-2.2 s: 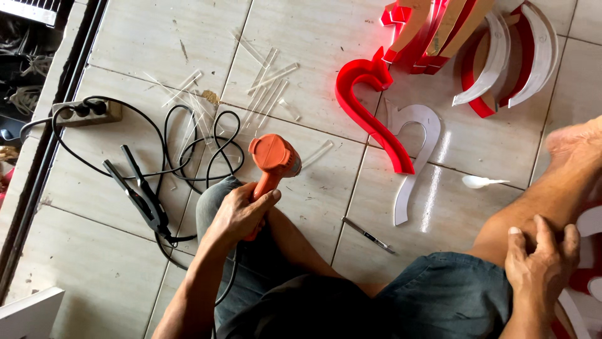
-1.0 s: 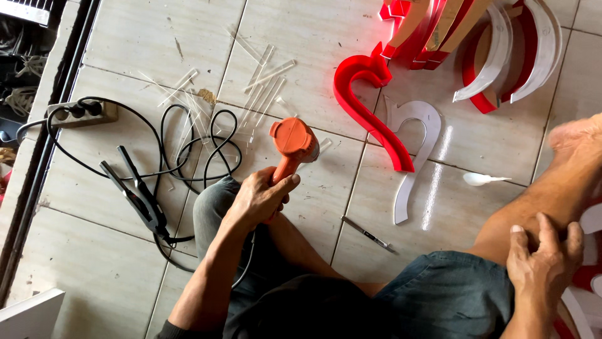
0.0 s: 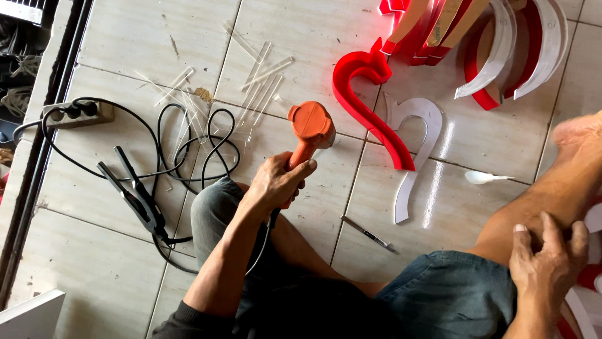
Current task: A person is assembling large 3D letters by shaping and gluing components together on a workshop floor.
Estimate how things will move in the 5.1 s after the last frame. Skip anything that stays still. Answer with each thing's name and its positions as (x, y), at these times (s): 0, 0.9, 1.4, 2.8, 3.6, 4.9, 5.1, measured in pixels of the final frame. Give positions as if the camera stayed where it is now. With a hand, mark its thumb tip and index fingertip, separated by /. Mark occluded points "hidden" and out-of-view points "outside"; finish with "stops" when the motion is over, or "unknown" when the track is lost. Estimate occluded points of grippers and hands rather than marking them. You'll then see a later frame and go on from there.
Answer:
orange heat gun: (309, 137) (291, 150) (277, 162) (109, 273) (116, 273) stops
red hook-shaped 3D letter: (359, 106) (359, 106) (359, 106) (334, 132) (340, 174) (348, 164) (347, 164)
left hand: (313, 163)/(301, 177) (292, 175)/(280, 195) (271, 179)/(262, 211) (129, 273)/(89, 282) (295, 167)/(294, 163) (343, 138)/(343, 131) (343, 136)/(342, 128)
right hand: (521, 229)/(544, 215) (520, 229)/(544, 215) (520, 229)/(544, 215) (367, 177)/(369, 151) (358, 189)/(366, 167) (385, 138)/(386, 126) (382, 139)/(382, 124)

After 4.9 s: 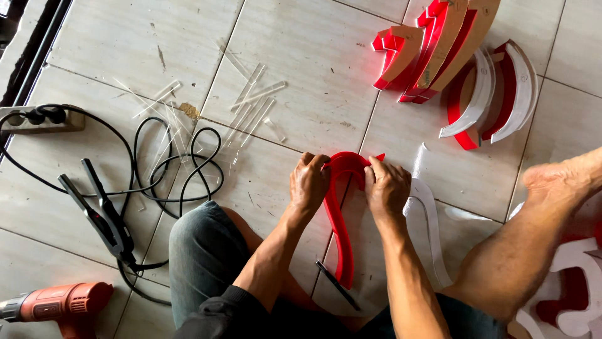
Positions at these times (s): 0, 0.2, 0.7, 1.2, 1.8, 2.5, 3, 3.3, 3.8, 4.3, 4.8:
left hand: (328, 168)/(328, 161) (327, 166)/(327, 158) (327, 168)/(323, 162) (326, 168)/(320, 172) (329, 170)/(322, 174) (326, 168)/(325, 167) (329, 165)/(324, 168) (330, 163)/(324, 168) (331, 161)/(328, 155) (330, 160)/(327, 162) (330, 159)/(327, 162)

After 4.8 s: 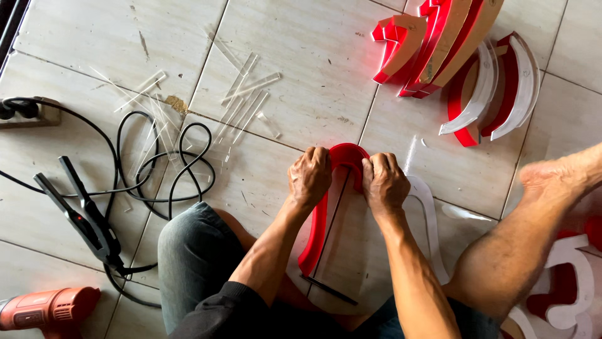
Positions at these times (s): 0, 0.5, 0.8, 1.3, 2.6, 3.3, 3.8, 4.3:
left hand: (327, 156)/(323, 159) (327, 156)/(324, 158) (328, 157)/(325, 158) (328, 157)/(327, 155) (327, 160)/(333, 154) (327, 160)/(333, 154) (326, 158)/(332, 151) (327, 157)/(330, 144)

